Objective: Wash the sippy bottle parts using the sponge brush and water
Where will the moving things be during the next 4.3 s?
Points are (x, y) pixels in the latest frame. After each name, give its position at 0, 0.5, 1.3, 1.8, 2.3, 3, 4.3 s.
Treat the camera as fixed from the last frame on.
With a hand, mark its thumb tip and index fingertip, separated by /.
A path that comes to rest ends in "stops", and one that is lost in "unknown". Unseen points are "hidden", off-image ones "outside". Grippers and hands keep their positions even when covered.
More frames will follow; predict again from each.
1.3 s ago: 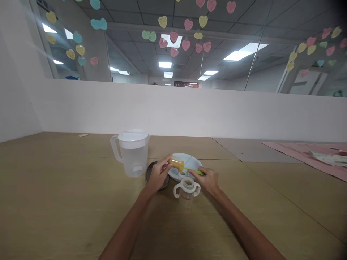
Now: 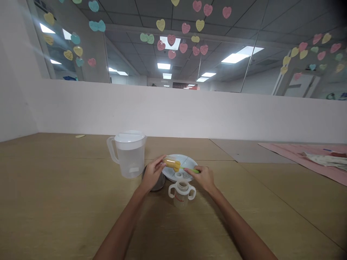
yellow sponge brush with green handle: (182, 168) (190, 160) (190, 162) (191, 160) (194, 152) (197, 170) (195, 169)
clear plastic bottle cap: (169, 162) (154, 165) (151, 169) stops
left hand: (166, 163)/(167, 156) (153, 165)/(155, 158) (151, 170)/(152, 167) (152, 169)/(153, 169) (172, 176)/(175, 174) (179, 186)/(183, 179) (173, 170)/(173, 169)
right hand: (188, 168)/(199, 176) (195, 163)/(202, 174) (194, 165)/(200, 172) (196, 164)/(201, 170) (205, 164)/(202, 160) (211, 167)/(208, 167) (209, 165)/(207, 169)

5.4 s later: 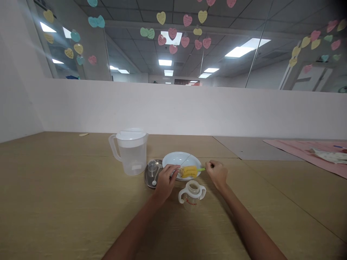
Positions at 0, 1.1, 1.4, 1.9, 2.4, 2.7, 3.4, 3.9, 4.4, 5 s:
yellow sponge brush with green handle: (197, 170) (200, 165) (200, 163) (198, 165) (198, 165) (195, 166) (199, 165) (207, 148) (204, 150) (198, 153)
clear silicone nipple: (178, 172) (179, 167) (178, 165) (177, 165) (178, 165) (179, 166) (175, 163) hidden hidden hidden
left hand: (178, 171)/(181, 168) (176, 169)/(178, 165) (175, 167)/(177, 164) (175, 167)/(177, 164) (175, 167)/(176, 164) (176, 167)/(176, 165) (170, 164)/(173, 162) (158, 167)/(162, 164) (162, 172)/(161, 165) (182, 176)/(184, 172)
right hand: (209, 164)/(209, 169) (212, 161)/(211, 168) (212, 162)/(211, 166) (210, 162)/(210, 167) (211, 162)/(210, 168) (211, 162)/(209, 165) (211, 161)/(209, 167) (215, 156)/(210, 167) (212, 156)/(210, 169) (207, 156)/(209, 170)

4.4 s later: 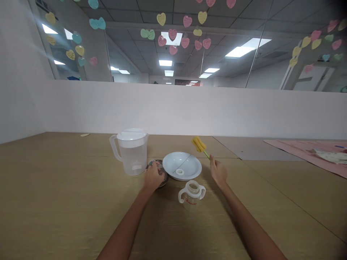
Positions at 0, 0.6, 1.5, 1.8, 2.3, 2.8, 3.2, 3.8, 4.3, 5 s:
yellow sponge brush with green handle: (204, 150) (198, 153) (198, 155) (197, 155) (196, 155) (195, 155) (191, 162) (194, 162) (192, 168) (192, 167)
white screw collar ring: (180, 172) (180, 172) (180, 172) (180, 172) (180, 172) (179, 168) (172, 161) (177, 164) (167, 163) (173, 165)
left hand: (162, 172)/(161, 165) (182, 176)/(184, 172) (185, 177)/(182, 171) (183, 176)/(181, 173) (185, 176)/(179, 178) (180, 172)/(178, 173) (174, 164)/(174, 165) (179, 168)/(176, 160) (173, 164)/(169, 157) (178, 169)/(168, 154)
right hand: (211, 156)/(210, 169) (207, 157)/(209, 170) (206, 157)/(210, 171) (205, 157)/(209, 171) (205, 158)/(209, 171) (204, 158)/(208, 171) (201, 162)/(205, 172) (203, 161)/(207, 173) (202, 163)/(207, 173) (204, 164)/(208, 173)

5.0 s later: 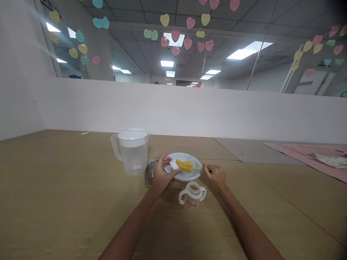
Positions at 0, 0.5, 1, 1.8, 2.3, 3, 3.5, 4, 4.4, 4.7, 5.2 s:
yellow sponge brush with green handle: (193, 168) (191, 170) (192, 169) (196, 166) (193, 167) (189, 169) (194, 167) (194, 167) (193, 166) (192, 169) (199, 161)
left hand: (179, 170)/(169, 154) (180, 170)/(176, 160) (179, 172)/(176, 160) (179, 171)/(174, 155) (179, 169)/(176, 160) (177, 168)/(174, 159) (178, 173)/(177, 162) (178, 172)/(177, 161) (177, 171)/(176, 160) (174, 166)/(173, 157) (174, 173)/(176, 159)

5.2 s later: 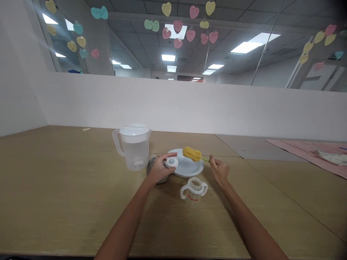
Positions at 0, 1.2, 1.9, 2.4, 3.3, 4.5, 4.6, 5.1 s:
yellow sponge brush with green handle: (201, 157) (193, 160) (197, 164) (189, 167) (194, 160) (201, 155) (202, 154) (198, 157)
clear sippy bottle with white handles: (194, 190) (194, 190) (194, 190) (194, 190) (194, 190) (199, 193) (194, 182) (166, 156)
white screw collar ring: (172, 162) (169, 157) (170, 161) (171, 159) (164, 166) (166, 174) stops
left hand: (176, 169)/(178, 155) (164, 155)/(171, 151) (165, 158)/(172, 154) (168, 162)/(174, 154) (165, 169)/(165, 160) (207, 199)/(204, 185) (198, 183)/(196, 173) (173, 160)/(167, 148)
right hand: (209, 158)/(212, 170) (209, 159)/(211, 170) (212, 162)/(211, 173) (204, 163)/(208, 172) (209, 159)/(212, 170) (215, 157)/(214, 168) (215, 156)/(213, 167) (211, 157)/(210, 167)

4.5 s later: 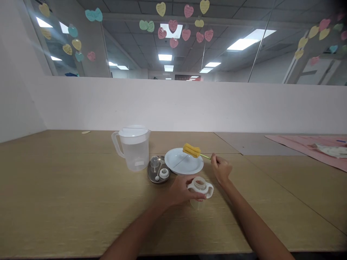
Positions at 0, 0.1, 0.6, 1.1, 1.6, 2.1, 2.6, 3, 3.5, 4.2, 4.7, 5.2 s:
yellow sponge brush with green handle: (200, 154) (201, 153) (198, 156) (196, 159) (186, 165) (184, 165) (181, 164) (184, 162) (197, 148) (203, 158) (208, 185) (188, 189)
clear sippy bottle with white handles: (199, 191) (194, 180) (165, 156) (166, 159) (168, 162) (171, 162) (168, 161) (164, 158) (163, 159) (194, 185) (162, 157) (161, 158)
left hand: (207, 197)/(204, 183) (197, 182)/(196, 172) (173, 159)/(166, 148) (171, 161)/(171, 150) (176, 167)/(180, 156) (178, 166)/(184, 157) (175, 165)/(181, 157) (169, 163)/(176, 154) (169, 161)/(169, 151) (202, 195)/(195, 171) (163, 156)/(153, 148) (162, 156)/(155, 149)
right hand: (214, 155)/(213, 166) (214, 154)/(213, 164) (210, 155)/(210, 165) (210, 157)/(212, 167) (198, 163)/(205, 170) (192, 167)/(198, 169) (188, 167)/(193, 170) (195, 166)/(200, 167) (208, 156)/(211, 160) (212, 166)/(211, 169) (222, 198)/(221, 206) (205, 202)/(200, 208)

